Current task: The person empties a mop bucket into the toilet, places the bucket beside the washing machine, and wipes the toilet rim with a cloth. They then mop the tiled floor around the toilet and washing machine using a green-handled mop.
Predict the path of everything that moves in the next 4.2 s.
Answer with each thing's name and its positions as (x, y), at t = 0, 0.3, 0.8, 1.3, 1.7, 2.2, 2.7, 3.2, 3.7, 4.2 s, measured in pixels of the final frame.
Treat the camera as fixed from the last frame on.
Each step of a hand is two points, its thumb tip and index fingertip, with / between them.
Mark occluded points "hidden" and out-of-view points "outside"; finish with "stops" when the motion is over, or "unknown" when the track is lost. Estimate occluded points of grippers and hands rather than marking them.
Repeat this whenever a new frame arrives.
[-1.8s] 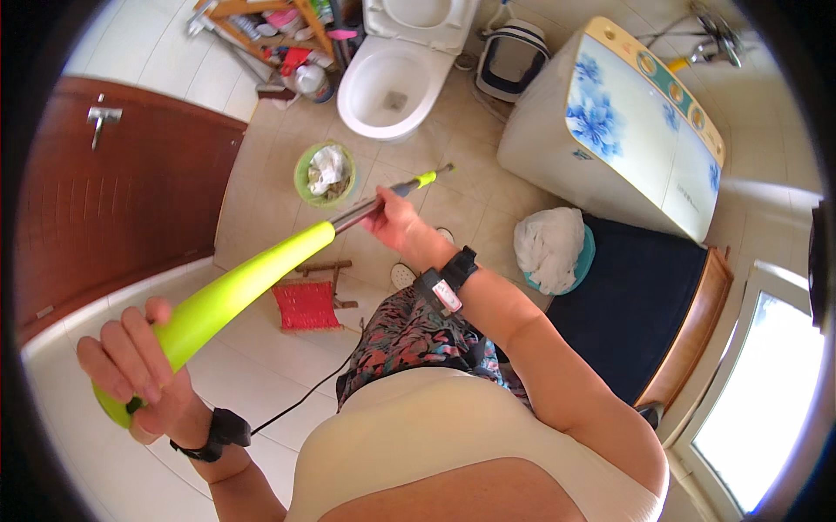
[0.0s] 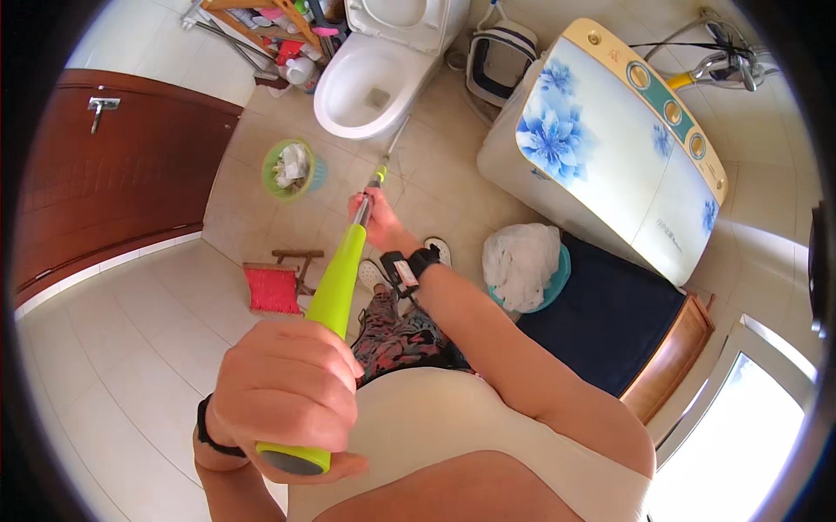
green-handled squeegee mop: (363, 213) (381, 222) (434, 141) (403, 186) (297, 278) (267, 324) (326, 217) (297, 251) (268, 255) (198, 350)
left hand: (368, 446)/(335, 437) (347, 457)/(327, 456) (441, 312)/(453, 293) (333, 399)/(320, 400) (175, 494)/(150, 468) (187, 432)/(175, 412) (241, 316)/(227, 296) (212, 352)/(198, 331) (158, 353)/(148, 348) (119, 466)/(121, 463)
right hand: (366, 187)/(364, 196) (381, 196)/(381, 203) (425, 124)/(424, 131) (400, 169)/(396, 176) (302, 255)/(302, 265) (285, 293)/(288, 299) (361, 191)/(363, 197) (329, 222)/(331, 230) (319, 225)/(316, 235) (231, 321)/(232, 330)

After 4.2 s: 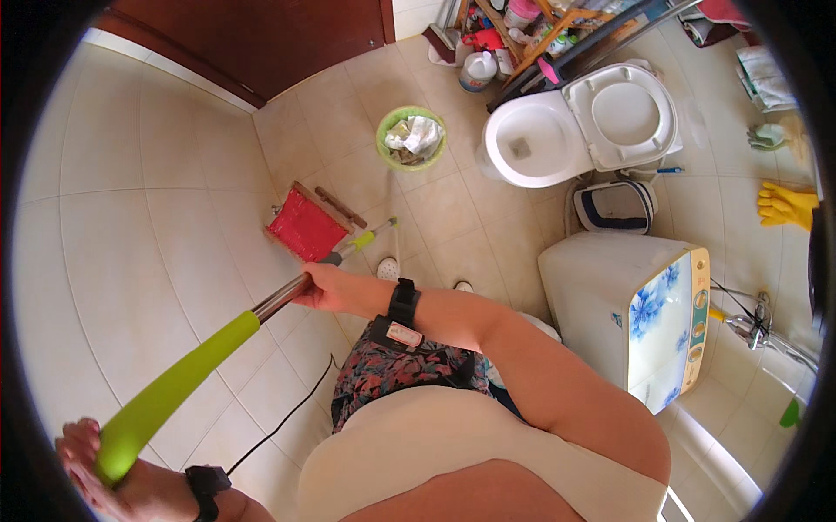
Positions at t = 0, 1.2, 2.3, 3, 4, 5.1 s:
green-handled squeegee mop: (283, 298) (330, 151) (329, 89) (320, 141) (349, 138) (308, 177)
green wastebasket with paper: (410, 138) (416, 151) (426, 182) stops
left hand: (74, 450)/(76, 442) (184, 242)/(169, 236) (281, 131)/(276, 123) (176, 248)/(152, 259) (211, 199)/(200, 184) (164, 286)/(157, 289)
right hand: (300, 262)/(295, 272) (342, 143)/(342, 149) (328, 86)/(328, 91) (311, 148)/(310, 154) (344, 137)/(342, 143) (322, 170)/(320, 177)

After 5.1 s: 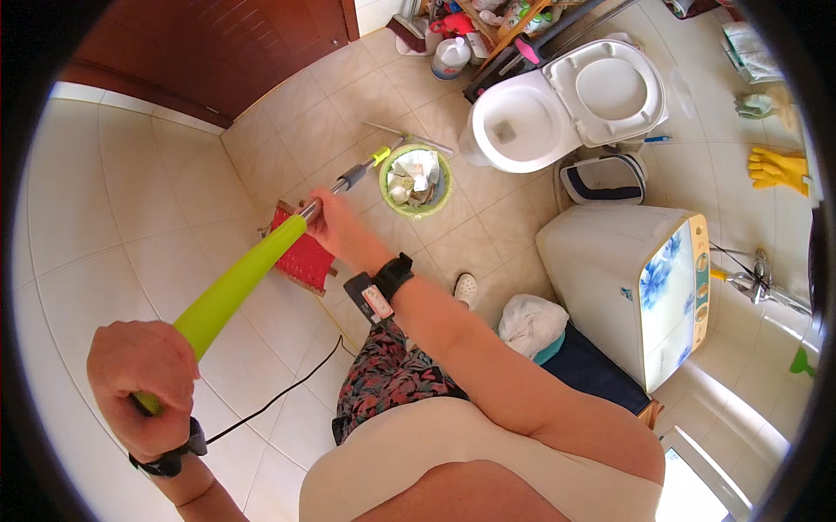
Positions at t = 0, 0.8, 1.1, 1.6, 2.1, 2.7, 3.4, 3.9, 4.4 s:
green-handled squeegee mop: (311, 210) (203, 202) (201, 193) (231, 238) (347, 308) (450, 351) (449, 225) (499, 292) (513, 336)
green wastebasket with paper: (415, 180) (415, 180) (415, 180) (415, 180) (415, 180) (473, 218) (501, 233) stops
left hand: (184, 393)/(180, 403) (193, 312)/(181, 310) (173, 296)/(164, 284) (141, 390)/(144, 392) outside/(290, 521) outside (473, 384)/(475, 372) (545, 483)/(569, 476) outside
right hand: (315, 191)/(315, 200) (216, 189)/(217, 195) (210, 180)/(211, 184) (235, 221)/(235, 224) (312, 276)/(312, 274) (393, 316)/(394, 311) (392, 192)/(391, 198) (426, 244)/(424, 248) (441, 289)/(442, 293)

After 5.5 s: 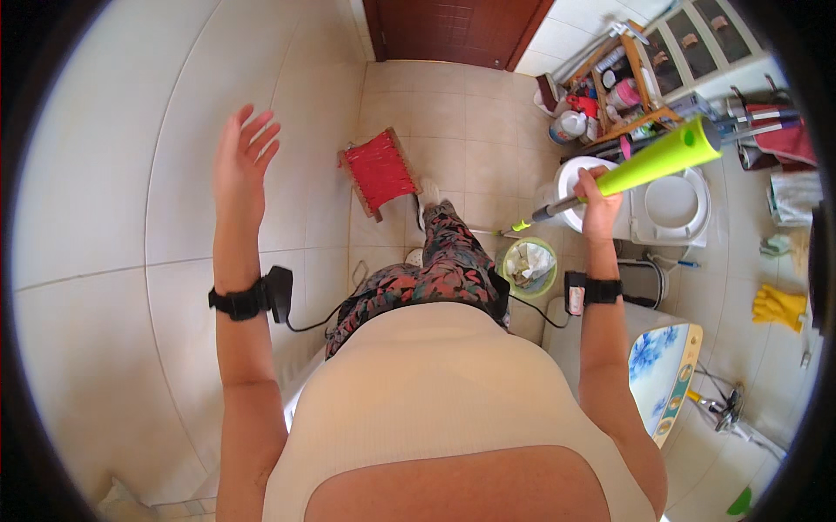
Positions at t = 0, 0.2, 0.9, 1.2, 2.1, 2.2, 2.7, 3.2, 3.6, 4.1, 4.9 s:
green-handled squeegee mop: (572, 201) (572, 187) (565, 180) (565, 176) (525, 139) (492, 129) (527, 183) (494, 146) (462, 185) (316, 215) (539, 248)
green wastebasket with paper: (529, 266) (529, 266) (529, 266) (529, 266) (529, 266) (529, 266) (529, 266) (548, 268) (545, 320) (529, 337) (529, 337)
left hand: (233, 118)/(254, 107) (211, 173)/(227, 162) (211, 191)/(216, 180) (217, 210)/(220, 198) (388, 53)/(393, 33) (454, 10)/outside (489, 27)/(491, 15) outside outside/(317, 2) (146, 209)/(160, 173) (491, 227)/(490, 210)
right hand: (581, 170)/(587, 177) (588, 152)/(593, 161) (584, 143)/(589, 152) (583, 134)/(587, 144) (503, 127)/(508, 126) (468, 121)/(476, 114) (500, 182)/(489, 181) (491, 156)/(482, 154) (460, 196)/(452, 193) (299, 212)/(303, 216) (529, 247)/(524, 251)

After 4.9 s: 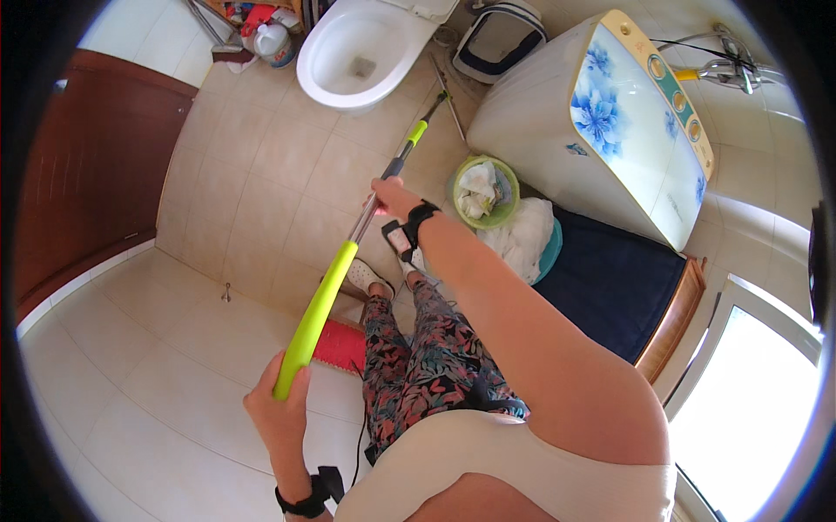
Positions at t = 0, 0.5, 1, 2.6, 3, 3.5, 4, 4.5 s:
green-handled squeegee mop: (366, 215) (318, 303) (406, 190) (438, 172) (262, 239) (360, 311) (441, 274) (330, 139)
left hand: (303, 375)/(286, 359) (275, 467)/(255, 443) (363, 353)/(344, 326) (350, 419)/(311, 382) unknown
right hand: (373, 185)/(376, 190) (320, 255)/(336, 254) (389, 167)/(395, 165) (392, 163)/(402, 136) (268, 202)/(286, 194) (345, 281)/(359, 279) (405, 249)/(412, 251) (316, 151)/(325, 159)

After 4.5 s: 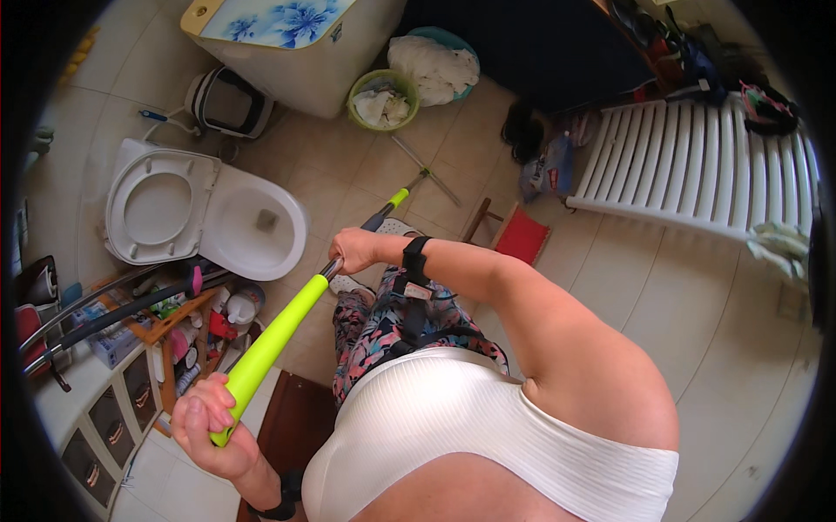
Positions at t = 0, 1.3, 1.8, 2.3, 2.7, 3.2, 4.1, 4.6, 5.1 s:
green-handled squeegee mop: (330, 269) (222, 203) (171, 162) (152, 152) (141, 169) (137, 160) (295, 75) (266, 129) (231, 201)
left hand: (192, 404)/(209, 428) (34, 235)/(36, 255) unknown
right hand: (339, 270)/(346, 262) (236, 199)/(242, 201) (179, 152)/(186, 158) (159, 154)/(168, 158) (151, 171)/(162, 173) (163, 165)/(172, 164) (263, 89)/(276, 91) (235, 123)/(247, 132) (211, 196)/(224, 205)

